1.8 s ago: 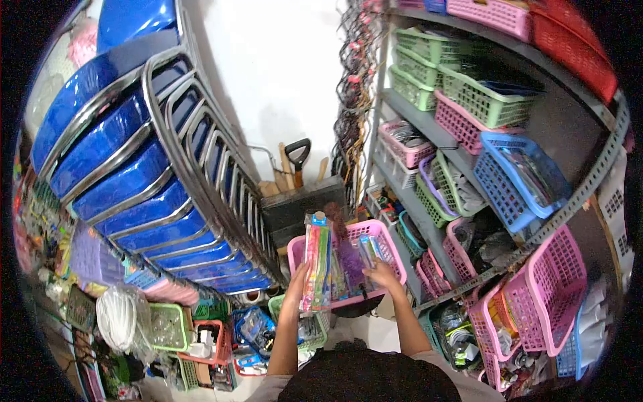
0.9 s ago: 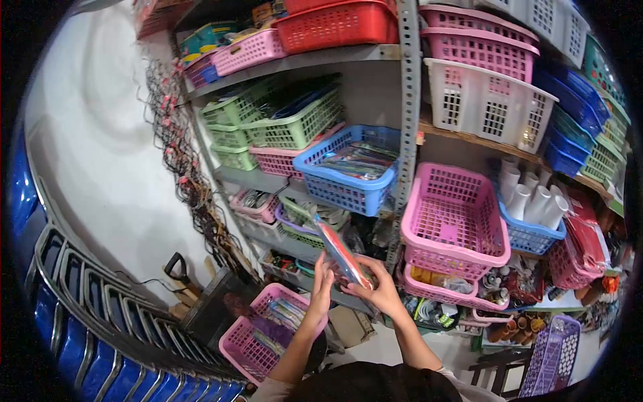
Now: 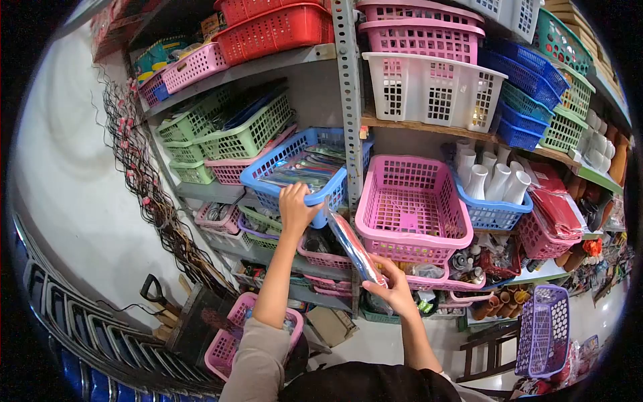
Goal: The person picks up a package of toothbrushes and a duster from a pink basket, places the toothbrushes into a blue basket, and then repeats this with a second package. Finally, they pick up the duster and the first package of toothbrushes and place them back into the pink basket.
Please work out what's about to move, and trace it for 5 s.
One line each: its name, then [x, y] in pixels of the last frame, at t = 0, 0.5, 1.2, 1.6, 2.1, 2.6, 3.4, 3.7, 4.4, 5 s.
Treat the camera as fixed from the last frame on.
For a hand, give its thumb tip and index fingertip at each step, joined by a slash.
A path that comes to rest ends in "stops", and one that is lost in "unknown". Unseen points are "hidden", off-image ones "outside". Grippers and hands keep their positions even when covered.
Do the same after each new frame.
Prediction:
toothbrush package with red and green brushes: [355, 248] [329, 237] [273, 203] [285, 162] [285, 162] [285, 162] hidden hidden hidden hidden
purple and brown duster: [225, 325] [225, 325] [225, 325] [225, 325] [225, 325] [225, 325] [225, 325] [235, 332] [289, 310] [293, 316]
blue plastic basket: [301, 173] [282, 207] [279, 212] [278, 204] [295, 174] [303, 166] [309, 170] stops
left hand: [322, 200]/[307, 196] [299, 265]/[283, 271] [291, 274]/[276, 282] [288, 260]/[275, 260] [305, 209]/[299, 198] [323, 185]/[313, 174] [261, 335]/[254, 328] [266, 360]/[259, 356] [285, 333]/[279, 336] [277, 334]/[269, 335]
right hand: [364, 285]/[368, 259] [349, 272]/[352, 245] [284, 215]/[280, 197] [264, 265]/[258, 242] [288, 223]/[285, 196] [306, 195]/[322, 169] [268, 333]/[266, 324] [271, 355]/[269, 340] [335, 336]/[333, 326] [345, 337]/[341, 326]

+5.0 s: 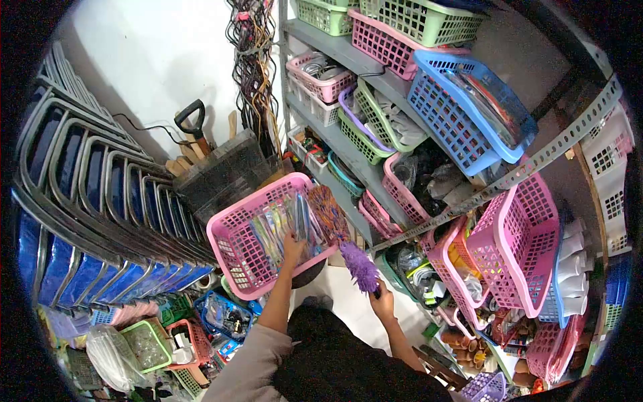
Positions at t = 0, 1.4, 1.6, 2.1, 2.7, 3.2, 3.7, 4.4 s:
toothbrush package with blue-white back: [302, 219] [237, 207] [239, 211] [262, 225] [270, 197] [288, 189] [277, 250] [274, 247]
purple and brown duster: [344, 241] [283, 265] [290, 242] [316, 192] [306, 247] [311, 268] [342, 203] [328, 239]
left hand: [304, 238]/[295, 233] [219, 251]/[219, 235] [214, 251]/[223, 239] [238, 238]/[249, 229] [236, 235]/[249, 222] [248, 225]/[265, 220] [265, 238]/[279, 231] [249, 235]/[271, 227]
right hand: [371, 292]/[376, 280] [369, 254]/[372, 244] [376, 245]/[382, 236] [389, 240]/[396, 234] [395, 253]/[394, 238] [395, 255]/[400, 242] [404, 252]/[408, 242] [406, 260]/[408, 250]

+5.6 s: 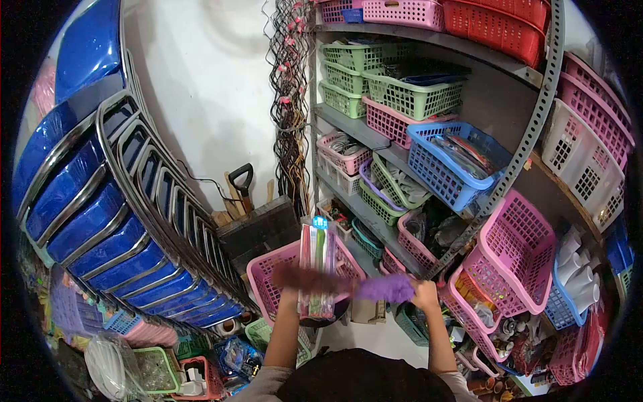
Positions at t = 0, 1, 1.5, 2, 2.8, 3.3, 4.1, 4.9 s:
toothbrush package with blue-white back: [318, 266] [299, 274] [299, 289] [315, 273] [455, 243] [496, 259] [493, 249] [460, 160]
purple and brown duster: [347, 284] [325, 312] [307, 256] [303, 242] stops
blue plastic basket: [458, 164] [458, 164] [458, 164] [458, 164] [458, 164] [456, 157] [428, 173] [420, 177]
left hand: [301, 255]/[318, 255] [291, 273]/[303, 274] [288, 282]/[310, 282] [298, 268]/[315, 263] [436, 228]/[438, 207] [469, 195]/[471, 176] [420, 229]/[416, 213] [404, 239]/[400, 222]
right hand: [409, 291]/[410, 285] [377, 299]/[379, 293] [331, 294]/[338, 291] [333, 269]/[339, 260] [442, 268]/[456, 245] [485, 278]/[497, 260] [490, 265]/[494, 248] [457, 172]/[456, 153]

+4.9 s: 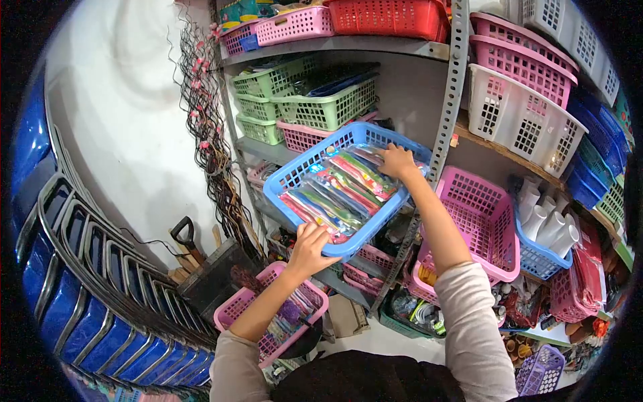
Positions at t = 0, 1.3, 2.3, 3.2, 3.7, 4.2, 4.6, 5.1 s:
toothbrush package with blue-white back: [382, 159] [404, 143] hidden hidden hidden hidden hidden hidden
toothbrush package with pink and lime brushes: hidden hidden [263, 313] [263, 315] [256, 325] [250, 298] [268, 296] [270, 287]
purple and brown duster: [260, 291] [260, 291] [260, 291] [252, 277] [258, 278] [249, 300] [288, 268] [292, 312]
blue plastic basket: [346, 187] [376, 161] [381, 162] stops
left hand: [340, 256]/[329, 243] [385, 189]/[383, 177] [292, 326]/[284, 317] [276, 327]/[269, 328] [269, 332]/[256, 324] [257, 313]/[248, 306] [263, 304]/[263, 293] [256, 296]/[269, 294]
right hand: [381, 172]/[376, 152] [385, 190]/[400, 176] [298, 320]/[297, 300] [298, 323]/[298, 310] [300, 321]/[304, 311] [328, 322]/[322, 310] [361, 294]/[362, 285] [371, 298]/[368, 286]

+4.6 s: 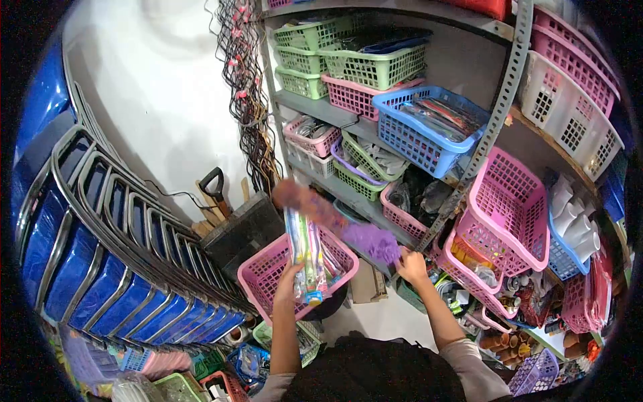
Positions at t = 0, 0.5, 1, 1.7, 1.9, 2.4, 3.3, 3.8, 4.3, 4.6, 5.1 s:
toothbrush package with pink and lime brushes: [304, 254] [306, 244] [306, 243] [305, 240] [311, 247] [306, 253] [307, 262] [309, 259] [306, 259] [308, 271] [294, 288]
purple and brown duster: [340, 224] [340, 273] [337, 250] [324, 287] [333, 220] [336, 212] [335, 230] [330, 238] [322, 279] [325, 230] [296, 250]
left hand: [298, 262]/[298, 250] [291, 253]/[304, 252] [289, 253]/[302, 251] [285, 246]/[310, 241] [294, 250]/[312, 246] [303, 256]/[307, 252] [286, 250]/[311, 255] [291, 251]/[312, 254] [291, 253]/[313, 256] [288, 257]/[310, 260] [280, 279]/[294, 281]
right hand: [397, 260]/[399, 251] [407, 265]/[405, 252] [406, 261]/[406, 251] [395, 267]/[392, 255] [398, 256]/[399, 244] [395, 260]/[397, 249] [399, 266]/[399, 255] [395, 264]/[399, 257] [387, 273]/[386, 260] [380, 264]/[386, 259] [350, 281]/[350, 275]

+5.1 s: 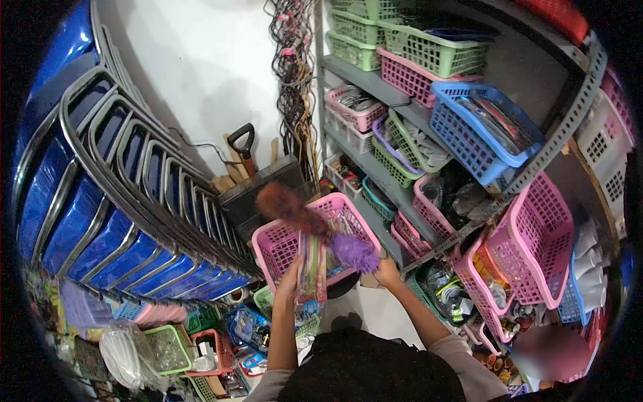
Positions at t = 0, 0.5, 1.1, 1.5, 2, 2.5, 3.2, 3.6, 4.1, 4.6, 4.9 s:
toothbrush package with pink and lime brushes: [312, 267] [308, 268] [371, 259] [449, 240] [546, 247] [572, 264] [582, 155] [522, 146] [522, 143] [559, 127] [559, 127]
purple and brown duster: [323, 228] [322, 224] [342, 219] stops
blue plastic basket: [485, 131] [485, 131] [485, 131] [485, 131] [485, 131] [486, 126] [473, 134] [470, 136] [471, 136] [479, 130] [485, 126]
left hand: [299, 256]/[313, 259] [302, 269]/[311, 266] [347, 247]/[358, 246] [400, 237]/[405, 228] [470, 191]/[473, 177] [498, 167]/[505, 151] [472, 195]/[475, 177] [463, 204]/[473, 189] [460, 198]/[470, 181] [483, 177]/[493, 141] [490, 169]/[503, 132]
right hand: [368, 269]/[370, 263] [340, 268]/[348, 260] [370, 249]/[376, 237] [396, 272]/[426, 236] [470, 268]/[494, 242] [492, 278]/[511, 252] [515, 172]/[526, 144] [465, 172]/[465, 145] [468, 171]/[462, 150] [484, 178]/[495, 138] [502, 164]/[503, 132]

